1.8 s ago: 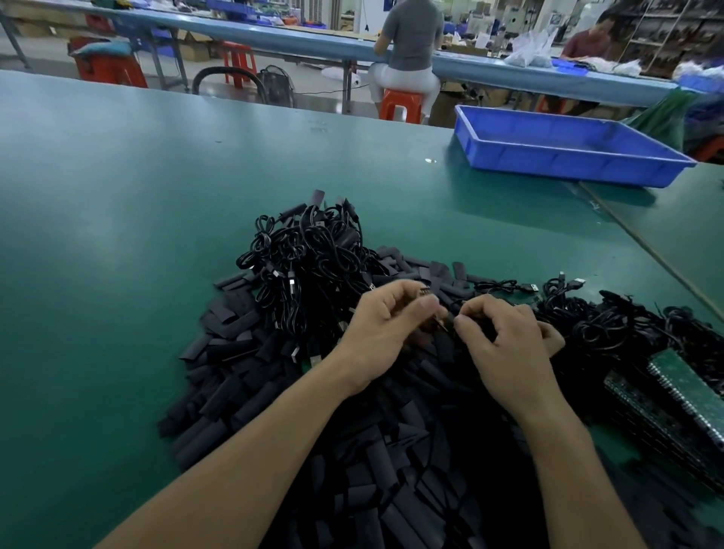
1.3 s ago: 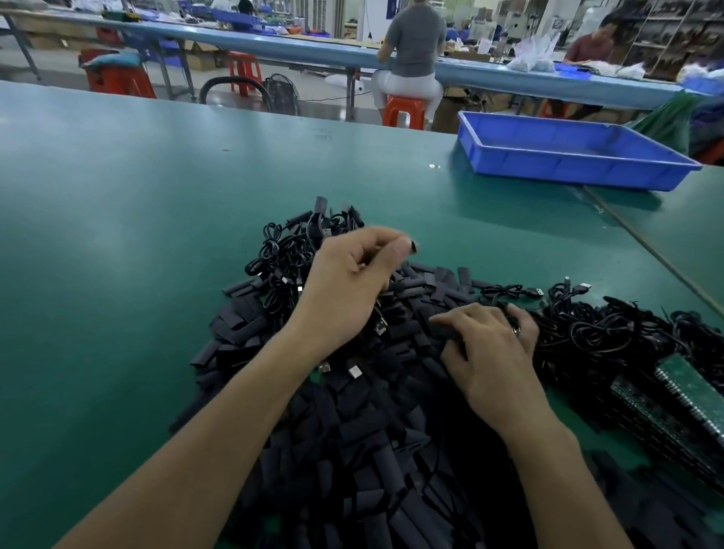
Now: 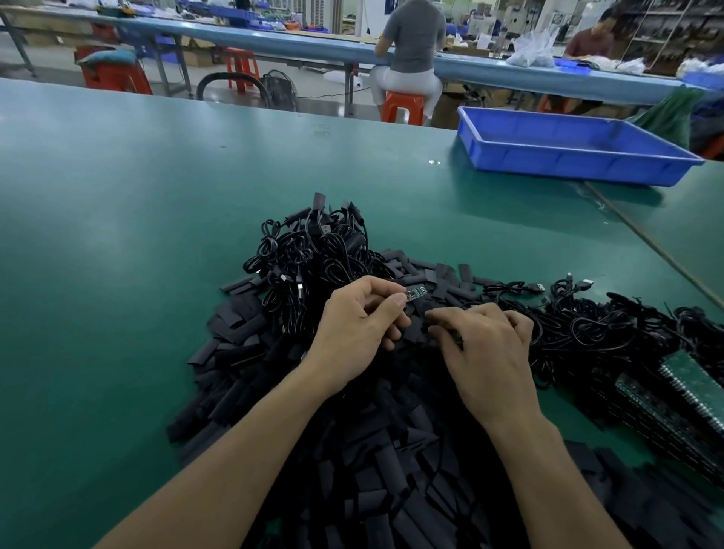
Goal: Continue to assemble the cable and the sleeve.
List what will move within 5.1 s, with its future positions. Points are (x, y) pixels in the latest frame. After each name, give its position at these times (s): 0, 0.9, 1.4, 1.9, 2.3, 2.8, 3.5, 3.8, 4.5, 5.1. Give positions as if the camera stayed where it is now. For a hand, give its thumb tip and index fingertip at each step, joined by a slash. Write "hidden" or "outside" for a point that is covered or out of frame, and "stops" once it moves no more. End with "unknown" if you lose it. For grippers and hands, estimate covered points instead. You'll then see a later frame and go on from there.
black USB cable with small circuit board: (406, 299) (408, 302) (411, 305) (413, 308) (414, 316) (411, 317) (414, 323) (414, 325) (410, 322) (406, 319)
black heat-shrink sleeve: (439, 324) (458, 308) (453, 312) (456, 315) (452, 323) (448, 325) (445, 326) (443, 325) (436, 310) (428, 305)
left hand: (398, 298)/(404, 297) (401, 304)/(406, 297) (402, 306)/(408, 300) (406, 307)/(414, 303) (406, 309)/(417, 307) (405, 306)/(417, 306) (412, 314)/(411, 323) (411, 318)/(419, 324) (413, 319)/(414, 331) (408, 315)/(409, 326)
right hand: (433, 330)/(427, 318) (440, 310)/(440, 291) (438, 318)/(444, 293) (440, 318)/(444, 298) (431, 331)/(435, 306) (426, 333)/(430, 307) (427, 327)/(430, 306) (426, 328)/(427, 308) (436, 314)/(454, 288) (437, 314)/(446, 287)

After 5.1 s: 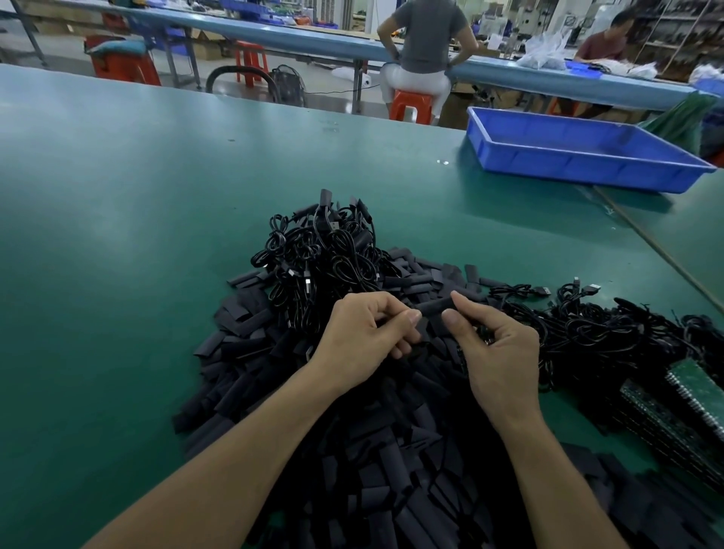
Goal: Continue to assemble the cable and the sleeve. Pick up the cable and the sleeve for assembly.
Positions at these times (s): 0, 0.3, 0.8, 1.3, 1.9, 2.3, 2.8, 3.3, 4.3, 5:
black USB cable with small circuit board: (412, 318) (389, 292) (327, 248) (323, 246) (323, 246) (323, 246) hidden hidden hidden hidden
black heat-shrink sleeve: (436, 306) (426, 243) (332, 191) (330, 198) (330, 198) (330, 198) (330, 198) (330, 198) hidden hidden
black USB cable with small circuit board: hidden hidden hidden (458, 315) (459, 317) (462, 316) (412, 244) (447, 290) (413, 317) (413, 317)
black heat-shrink sleeve: hidden hidden hidden hidden hidden hidden hidden (444, 348) (468, 320) (462, 324)
strip of green circuit boards: hidden hidden (485, 338) (481, 318) (478, 323) (479, 322) (485, 324) hidden hidden hidden
left hand: (414, 314)/(415, 325) (399, 256)/(401, 272) (333, 198)/(318, 201) (464, 328)/(462, 308) (466, 323)/(463, 322) (468, 322)/(468, 324) (402, 211)/(411, 208) (444, 287)/(452, 273) (409, 316)/(416, 311) (401, 309)/(415, 305)
right hand: (443, 315)/(453, 288) (479, 325)/(471, 307) (469, 344)/(470, 359) (477, 316)/(466, 308) (472, 310)/(467, 322) (479, 308)/(472, 324) (500, 304)/(491, 313) (418, 350)/(425, 326) (446, 322)/(456, 310) (440, 331)/(445, 307)

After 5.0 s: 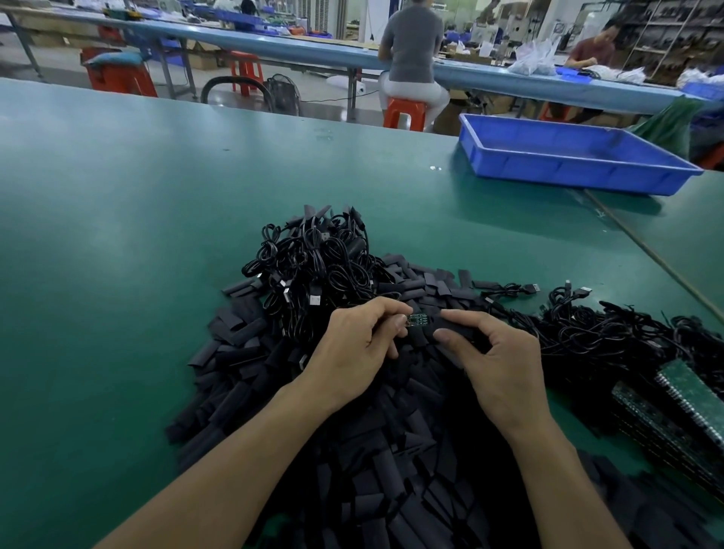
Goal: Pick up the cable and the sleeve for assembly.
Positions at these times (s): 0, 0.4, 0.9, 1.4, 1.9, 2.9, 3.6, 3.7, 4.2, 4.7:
black USB cable with small circuit board: (406, 323) (409, 325) (409, 328) (411, 331) (415, 331) (412, 339) (403, 332) (402, 332) (403, 332) (333, 273)
black heat-shrink sleeve: (455, 328) (456, 331) (446, 333) (446, 341) (450, 337) (448, 342) (432, 319) (429, 319) (426, 319) (339, 153)
left hand: (394, 315)/(409, 310) (397, 315)/(413, 311) (398, 318)/(417, 318) (415, 328)/(420, 319) (413, 332)/(415, 328) (413, 341)/(414, 346) (411, 332)/(408, 346) (411, 331)/(408, 345) (412, 333)/(408, 347) (329, 186)/(348, 190)
right hand: (434, 336)/(438, 312) (436, 335)/(438, 318) (427, 344)/(432, 315) (422, 347)/(423, 326) (435, 341)/(431, 323) (428, 344)/(427, 328) (438, 325)/(449, 306) (433, 327)/(445, 306) (435, 328)/(441, 307) (467, 344)/(465, 345)

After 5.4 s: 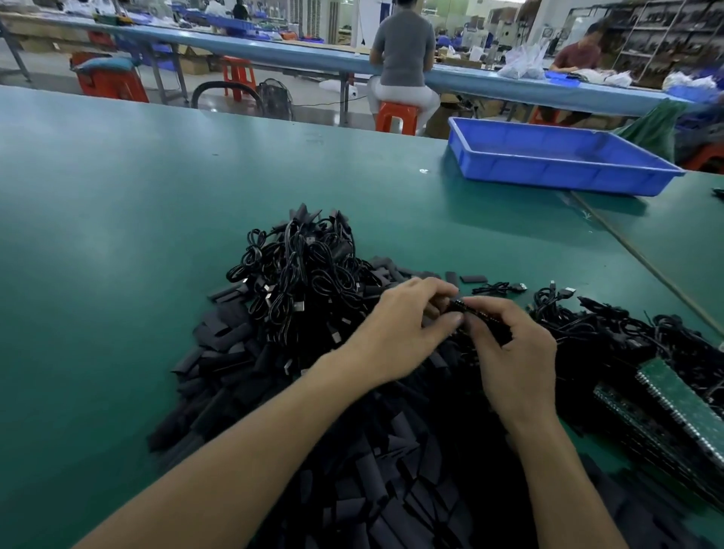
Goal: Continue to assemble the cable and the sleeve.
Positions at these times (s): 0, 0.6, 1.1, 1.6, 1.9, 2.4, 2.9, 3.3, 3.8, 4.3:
black USB cable with small circuit board: (448, 307) (435, 326) (435, 327) (367, 244) (413, 298) (391, 316) (395, 314) (396, 315) (398, 317) (400, 323)
black heat-shrink sleeve: hidden hidden hidden hidden (423, 342) (425, 324) (428, 318) (437, 320) (442, 324) (441, 327)
strip of green circuit boards: (481, 319) (461, 338) (459, 351) (477, 328) (481, 328) (486, 328) stops
left hand: (456, 314)/(458, 297) (446, 339)/(433, 335) (444, 338)/(436, 342) (377, 207)/(383, 215) (405, 291)/(428, 271) (399, 318)/(395, 315) (393, 314)/(396, 306) (391, 316)/(400, 308) (389, 312)/(399, 312) (390, 314)/(404, 316)
right hand: (466, 318)/(460, 297) (443, 334)/(452, 325) (451, 340)/(454, 329) (474, 329)/(470, 316) (419, 350)/(411, 340) (412, 339)/(410, 340) (432, 317)/(427, 315) (430, 323)/(419, 303) (427, 324)/(426, 309) (421, 333)/(425, 308)

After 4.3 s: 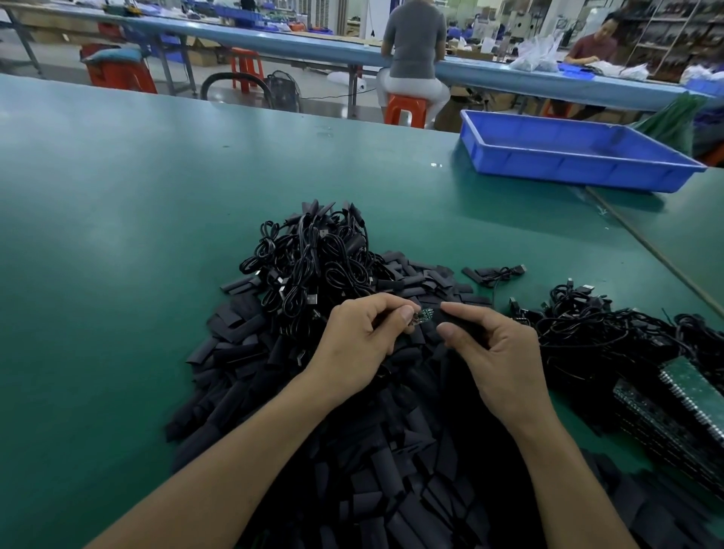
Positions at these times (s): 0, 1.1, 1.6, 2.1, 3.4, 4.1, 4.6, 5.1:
black USB cable with small circuit board: (415, 317) (410, 325) (417, 329) (414, 333) (411, 339) (405, 331) (405, 327) (353, 251)
black heat-shrink sleeve: (457, 323) (449, 339) (450, 337) (448, 340) (444, 343) (431, 318) (428, 315) (336, 176)
strip of green circuit boards: (511, 324) (511, 324) (511, 324) (511, 324) (511, 324) (511, 324) (511, 324) (477, 330)
left hand: (405, 308)/(420, 310) (420, 327)/(416, 322) (412, 320)/(407, 344) (409, 325)/(407, 342) (409, 329)/(413, 351) (409, 323)/(408, 344) (407, 323)/(406, 341) (342, 208)/(353, 202)
right hand: (436, 328)/(441, 303) (430, 349)/(422, 325) (430, 336)/(429, 324) (426, 339)/(427, 325) (422, 348)/(421, 332) (431, 325)/(446, 305) (438, 323)/(441, 299) (473, 334)/(467, 313)

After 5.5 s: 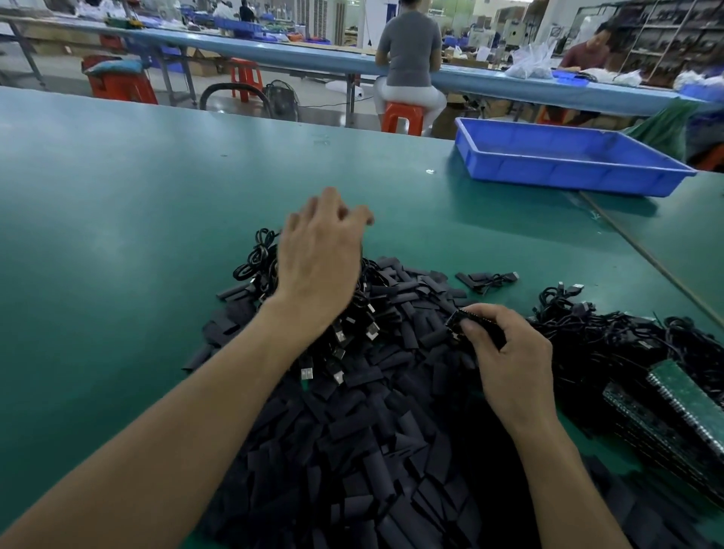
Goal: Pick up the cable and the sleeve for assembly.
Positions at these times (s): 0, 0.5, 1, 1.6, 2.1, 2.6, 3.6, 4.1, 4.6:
black USB cable with small circuit board: (330, 260) (308, 264) (308, 264) hidden hidden hidden hidden hidden hidden
black heat-shrink sleeve: (317, 199) (303, 217) stops
black USB cable with small circuit board: (464, 316) (448, 321) (449, 326) (413, 291) (414, 309) (395, 317) (397, 323) stops
black heat-shrink sleeve: hidden hidden hidden hidden (444, 351) (459, 344) (446, 330) stops
strip of green circuit boards: (477, 325) (470, 334) (460, 351) (484, 324) hidden hidden hidden hidden hidden
left hand: (356, 227)/(364, 211) (453, 327)/(443, 324) (451, 334)/(447, 333) (400, 234)/(404, 246) (406, 314)/(427, 276) (398, 322)/(404, 305) (399, 329)/(410, 313) stops
right hand: (465, 322)/(460, 309) (445, 330)/(452, 323) (451, 338)/(454, 330) (486, 314)/(488, 308) (421, 348)/(429, 331) (438, 337)/(440, 340) (436, 332)/(432, 312) (436, 321)/(433, 323) (436, 330)/(433, 316)

